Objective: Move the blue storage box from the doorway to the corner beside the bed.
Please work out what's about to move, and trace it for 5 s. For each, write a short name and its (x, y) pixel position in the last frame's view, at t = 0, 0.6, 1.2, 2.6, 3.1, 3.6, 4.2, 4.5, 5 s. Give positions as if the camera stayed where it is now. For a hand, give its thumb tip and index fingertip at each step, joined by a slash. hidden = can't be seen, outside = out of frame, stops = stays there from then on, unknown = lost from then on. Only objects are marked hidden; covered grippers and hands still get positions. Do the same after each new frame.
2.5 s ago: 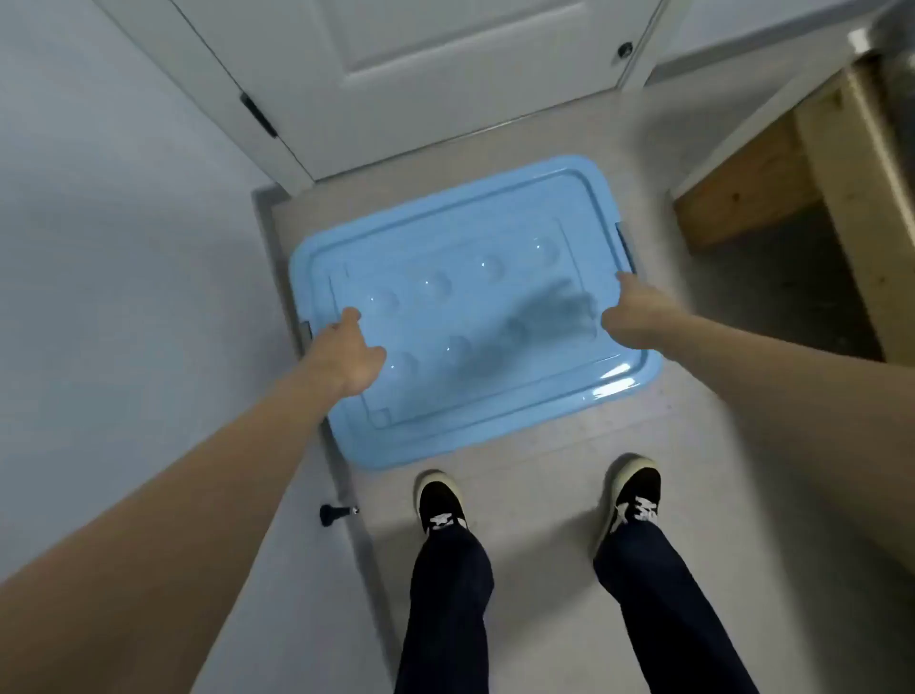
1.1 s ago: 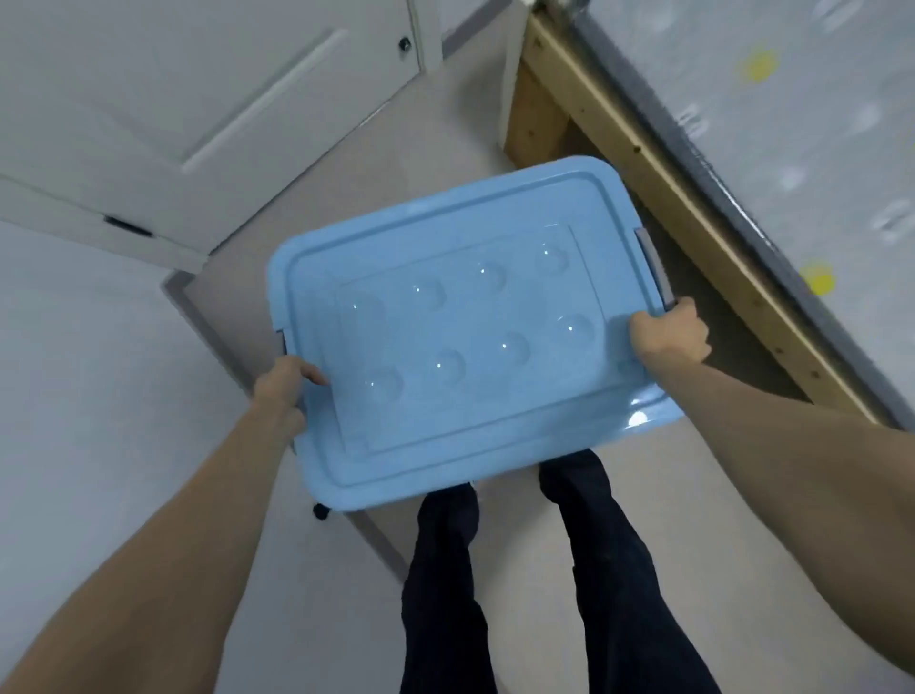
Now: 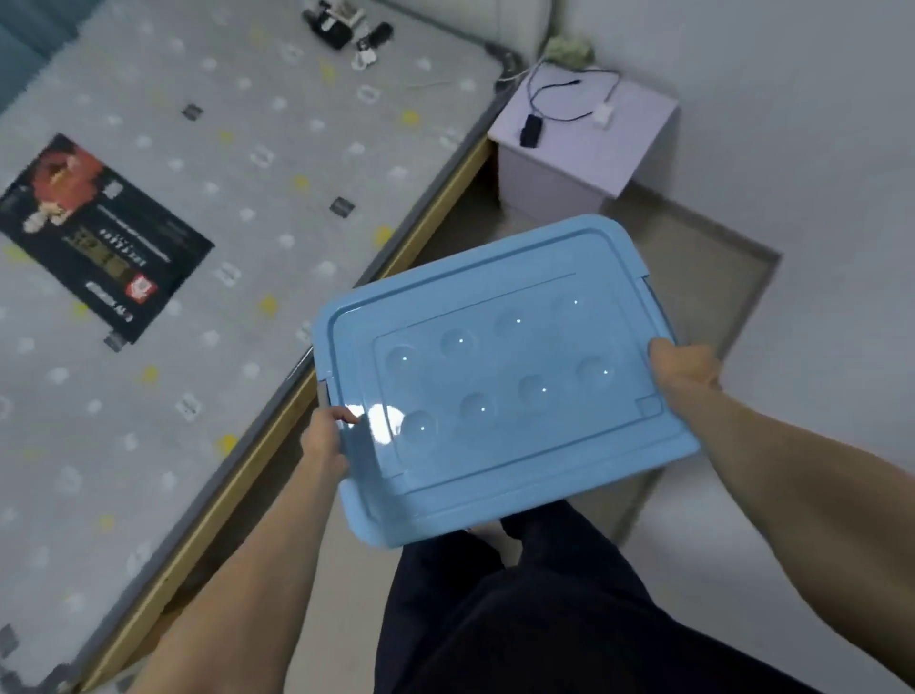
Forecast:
blue lidded storage box: (497, 375) (636, 302) (633, 324) (672, 289) (668, 289) (669, 289) (680, 279) (701, 251) (716, 229)
left hand: (348, 432)/(349, 420) (510, 252)/(508, 251) (540, 277)/(538, 274) (586, 266)/(588, 257) (585, 262)/(585, 255) (579, 297)/(566, 293) (590, 294)/(580, 290) (609, 269)/(596, 266) (615, 247)/(607, 245)
right hand: (656, 344)/(671, 356) (801, 371)/(792, 397) (737, 406)/(734, 418) (734, 356)/(747, 362) (725, 359)/(737, 364) (717, 379)/(727, 398) (694, 360)/(706, 373) (715, 329)/(726, 345) (734, 306)/(742, 308)

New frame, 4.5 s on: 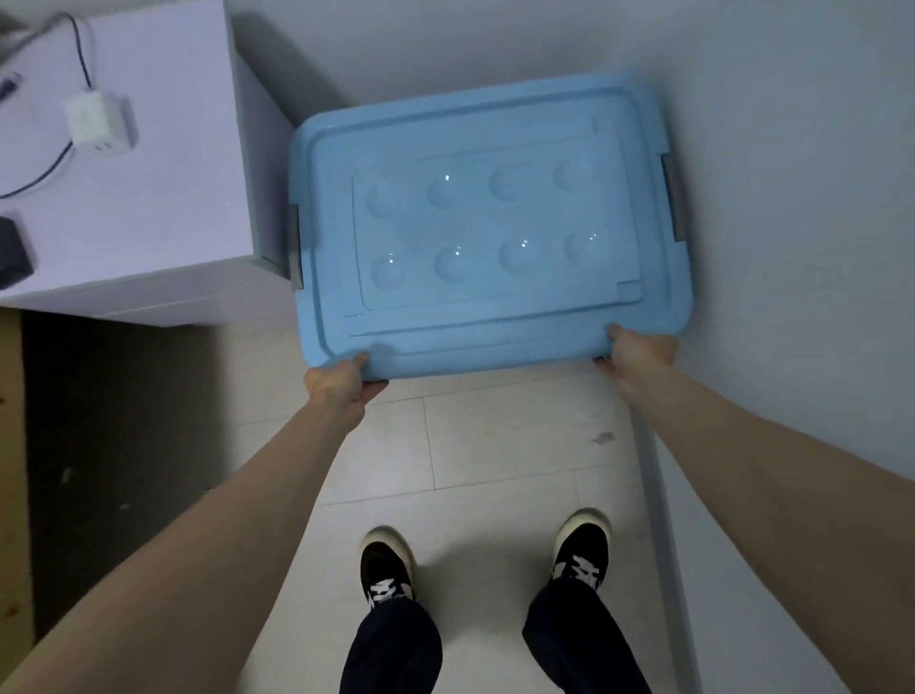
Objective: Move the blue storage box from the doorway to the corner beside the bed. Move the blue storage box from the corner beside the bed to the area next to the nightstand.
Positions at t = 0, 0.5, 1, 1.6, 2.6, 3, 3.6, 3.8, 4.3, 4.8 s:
blue lidded storage box: (486, 222) (478, 174) (470, 153) (475, 160) (477, 132) stops
left hand: (372, 357)/(354, 358) (357, 307)/(345, 307) (344, 292)/(335, 294) (362, 263)/(342, 265) unknown
right hand: (600, 325)/(629, 331) (599, 269)/(611, 258) (596, 267)/(610, 260) (564, 262)/(620, 259) unknown

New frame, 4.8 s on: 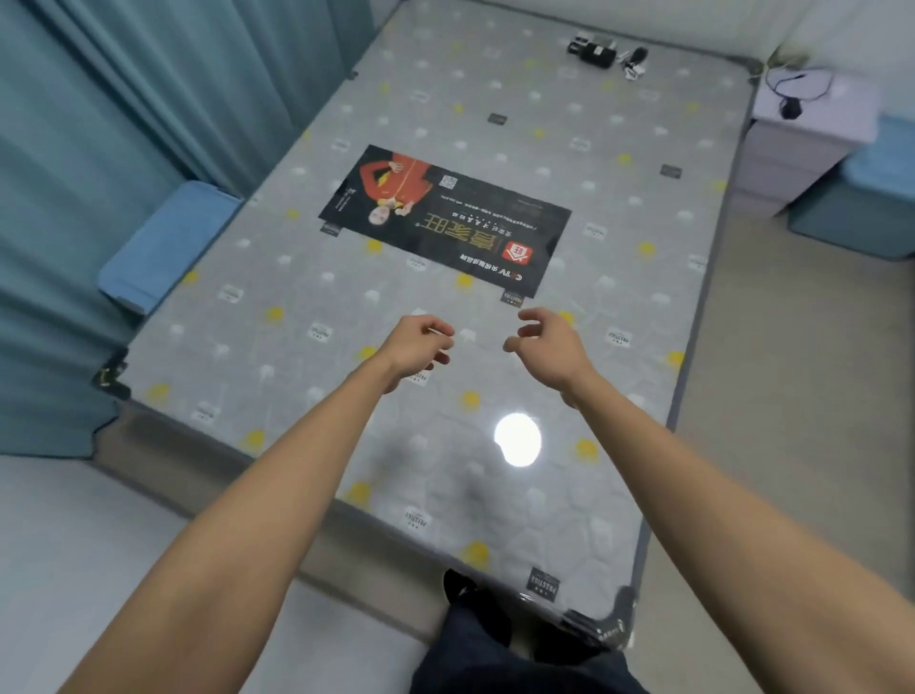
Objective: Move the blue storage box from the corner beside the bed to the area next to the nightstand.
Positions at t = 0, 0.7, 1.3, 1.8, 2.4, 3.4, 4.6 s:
blue lidded storage box: (169, 246) (169, 246) (169, 246) (169, 246) (169, 246) (169, 246) (167, 205)
left hand: (446, 342)/(451, 340) (345, 285)/(348, 277) (120, 279)/(128, 271) outside outside (94, 281)/(99, 281) (108, 223)/(109, 225)
right hand: (506, 341)/(518, 315) (409, 292)/(430, 278) (172, 259)/(190, 247) (54, 249)/(69, 239) outside/(19, 228) (116, 280)/(122, 291) (142, 235)/(152, 243)

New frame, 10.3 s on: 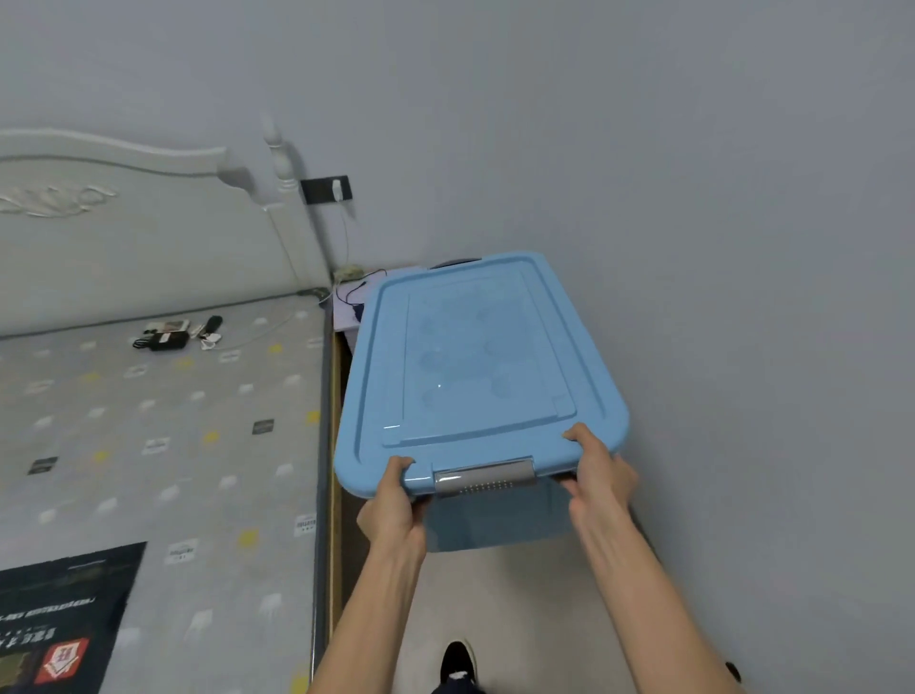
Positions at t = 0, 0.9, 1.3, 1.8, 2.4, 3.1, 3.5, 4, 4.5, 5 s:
blue lidded storage box: (472, 365) (532, 212) (493, 210) (486, 217) (497, 223) (498, 240) (504, 247) (503, 256) stops
left hand: (420, 461)/(407, 465) (504, 249)/(494, 259) (470, 234)/(465, 244) (469, 243)/(466, 246) (479, 255)/(478, 262) (444, 271)/(438, 279) (451, 250)/(450, 251) (457, 232)/(454, 229) (486, 233)/(482, 237) (475, 224)/(471, 229)
right hand: (559, 435)/(573, 440) (578, 236)/(586, 242) (533, 225)/(538, 234) (526, 237)/(531, 250) (531, 247)/(535, 253) (504, 270)/(512, 285) (513, 278)/(520, 284) (525, 292)/(531, 304) (527, 300)/(529, 304) (536, 296)/(541, 308)

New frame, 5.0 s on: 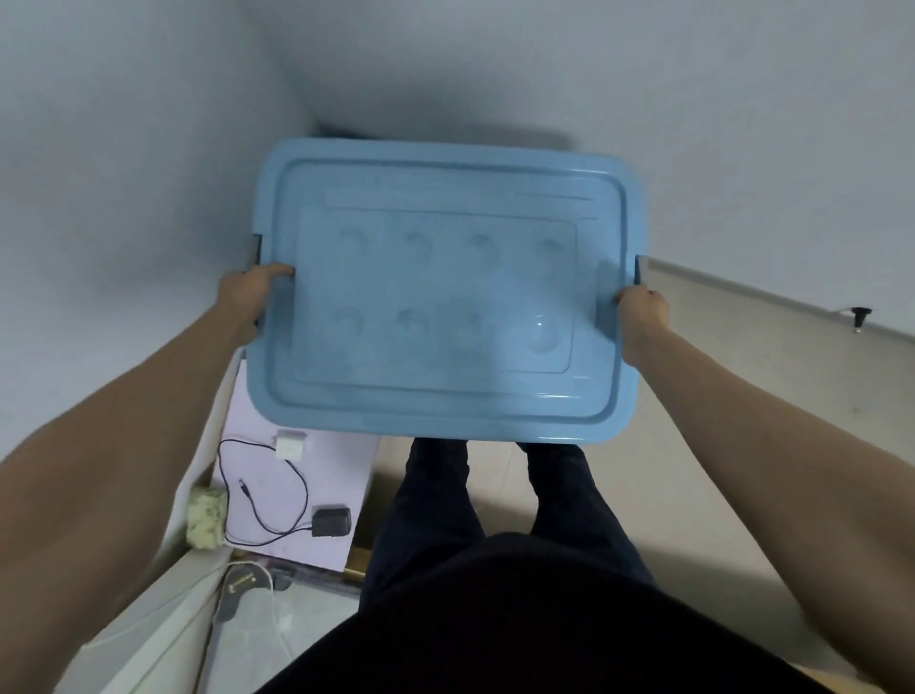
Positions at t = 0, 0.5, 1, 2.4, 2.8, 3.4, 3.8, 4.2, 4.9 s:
blue lidded storage box: (446, 289) (439, 315) (373, 330) (318, 241) (310, 244) (312, 239) (315, 238) (327, 241) (316, 235)
left hand: (299, 268)/(288, 274) (255, 366)/(239, 384) (224, 465)/(221, 484) (254, 366)/(261, 386) (267, 362)/(265, 379) (283, 356)/(288, 382) (291, 370)/(292, 393) (398, 389)/(384, 408) (380, 394)/(373, 405)
right hand: (621, 296)/(625, 294) (635, 231)/(642, 226) (502, 144)/(511, 133) (378, 86)/(389, 62) (364, 102)/(376, 77) (347, 106)/(369, 70) (361, 109)/(380, 51) (455, 150)/(473, 131) (449, 150)/(467, 117)

